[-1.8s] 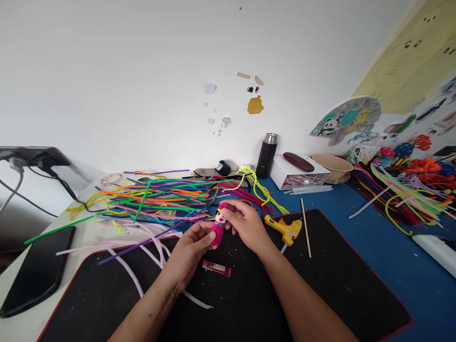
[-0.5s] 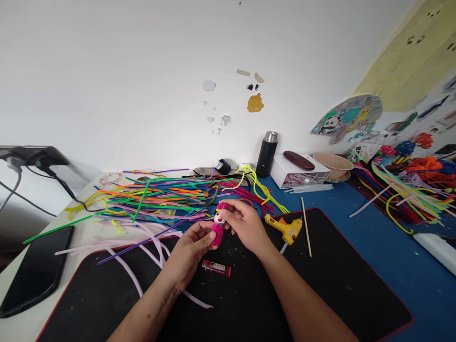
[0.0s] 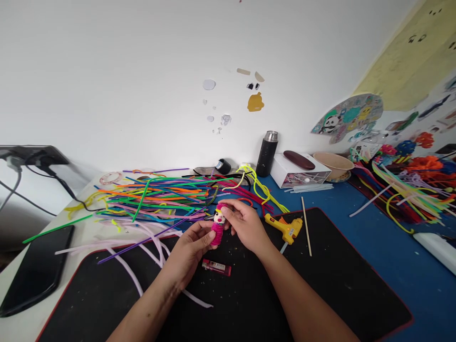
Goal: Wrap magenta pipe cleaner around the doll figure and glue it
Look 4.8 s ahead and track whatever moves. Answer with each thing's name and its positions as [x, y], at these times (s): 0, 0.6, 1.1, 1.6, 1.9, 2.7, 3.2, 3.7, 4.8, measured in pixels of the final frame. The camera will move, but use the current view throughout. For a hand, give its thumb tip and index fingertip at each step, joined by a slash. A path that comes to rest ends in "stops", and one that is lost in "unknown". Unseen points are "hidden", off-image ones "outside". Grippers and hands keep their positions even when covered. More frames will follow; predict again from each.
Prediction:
small doll head with magenta and yellow hat: [219, 214] [226, 207] [222, 212] [217, 208] [216, 207] stops
doll body wrapped in magenta pipe cleaner: [217, 235] [215, 233] [225, 246] [230, 260] [226, 252] [213, 234] [209, 227] [201, 222] [213, 220]
left hand: [218, 231]/[217, 227] [217, 230]/[216, 226] [225, 245]/[225, 239] [231, 261]/[232, 252] [227, 252]/[228, 245] [213, 229]/[217, 227] [210, 224]/[212, 222] [207, 223]/[204, 218] [209, 223]/[207, 216]
right hand: [220, 208]/[217, 205] [228, 200]/[226, 201] [223, 205]/[222, 205] [219, 201]/[218, 200] [216, 201]/[215, 199] [214, 201]/[213, 201] [219, 200]/[217, 206] [210, 218]/[209, 214] [219, 212]/[218, 217]

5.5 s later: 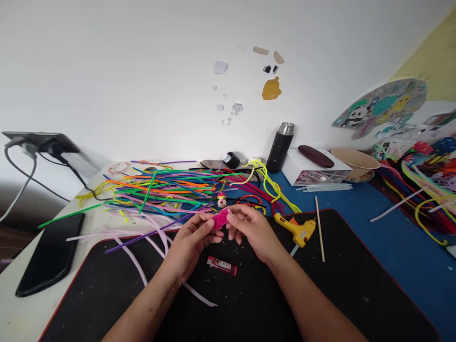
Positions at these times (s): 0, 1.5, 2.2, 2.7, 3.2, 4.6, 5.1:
doll body wrapped in magenta pipe cleaner: [220, 219] [217, 226] [218, 225] [216, 224] [202, 217] [193, 213] [224, 237]
left hand: [216, 220]/[216, 220] [222, 227]/[222, 215] [221, 223]/[221, 214] [220, 223]/[219, 213] [205, 213]/[204, 204] [191, 207]/[192, 201] [227, 233]/[231, 226]
right hand: [226, 214]/[223, 212] [221, 221]/[216, 220] [221, 220]/[216, 220] [220, 220]/[215, 219] [248, 193]/[247, 200] [253, 188]/[255, 187] [252, 187]/[254, 189]

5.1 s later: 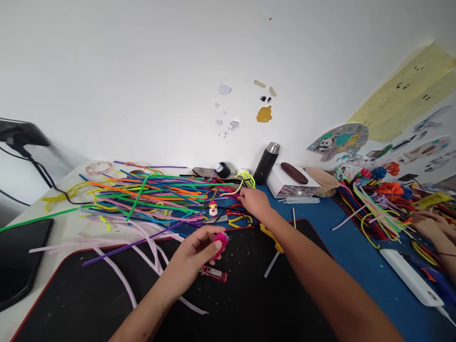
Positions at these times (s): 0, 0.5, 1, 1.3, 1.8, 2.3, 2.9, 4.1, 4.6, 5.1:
doll body wrapped in magenta pipe cleaner: [220, 244] [236, 286] [238, 298] [236, 297] [227, 261] [217, 246] [237, 294] [206, 229] [216, 236] [217, 239]
short magenta pipe cleaner piece: hidden hidden hidden hidden hidden hidden [209, 233] [216, 225] [220, 234] [222, 234]
left hand: [225, 240]/[226, 234] [244, 294]/[247, 279] [246, 310]/[252, 294] [245, 305]/[252, 289] [229, 258]/[235, 248] [218, 241]/[224, 231] [244, 297]/[252, 283] [212, 225]/[209, 218] [223, 236]/[220, 225] [218, 231]/[219, 227]
right hand: [240, 197]/[242, 199] [243, 197]/[243, 200] [223, 206]/[222, 208] [209, 224]/[207, 226] [209, 226]/[207, 229] [207, 233]/[205, 231] [213, 227]/[208, 229] [218, 227]/[217, 229] [221, 229]/[222, 231] [223, 227]/[223, 229]

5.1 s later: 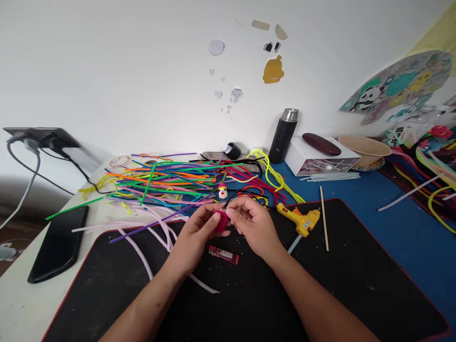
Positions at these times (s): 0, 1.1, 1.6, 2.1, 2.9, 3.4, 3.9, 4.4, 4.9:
doll body wrapped in magenta pipe cleaner: [221, 221] [213, 221] [213, 222] [215, 225] [212, 230] [215, 228] [215, 230] [211, 228] [210, 228]
left hand: [220, 213]/[224, 209] [214, 208]/[212, 207] [213, 208]/[214, 207] [217, 212]/[218, 212] [215, 216]/[222, 212] [216, 214]/[223, 209] [218, 212]/[223, 210] [218, 212]/[215, 213] [218, 214]/[214, 214]
right hand: [226, 208]/[228, 211] [222, 211]/[224, 215] [222, 210]/[227, 219] [222, 212]/[227, 217] [219, 223]/[210, 212] [219, 220]/[219, 218] [218, 216]/[221, 218] [214, 223]/[214, 216] [215, 221]/[216, 218]

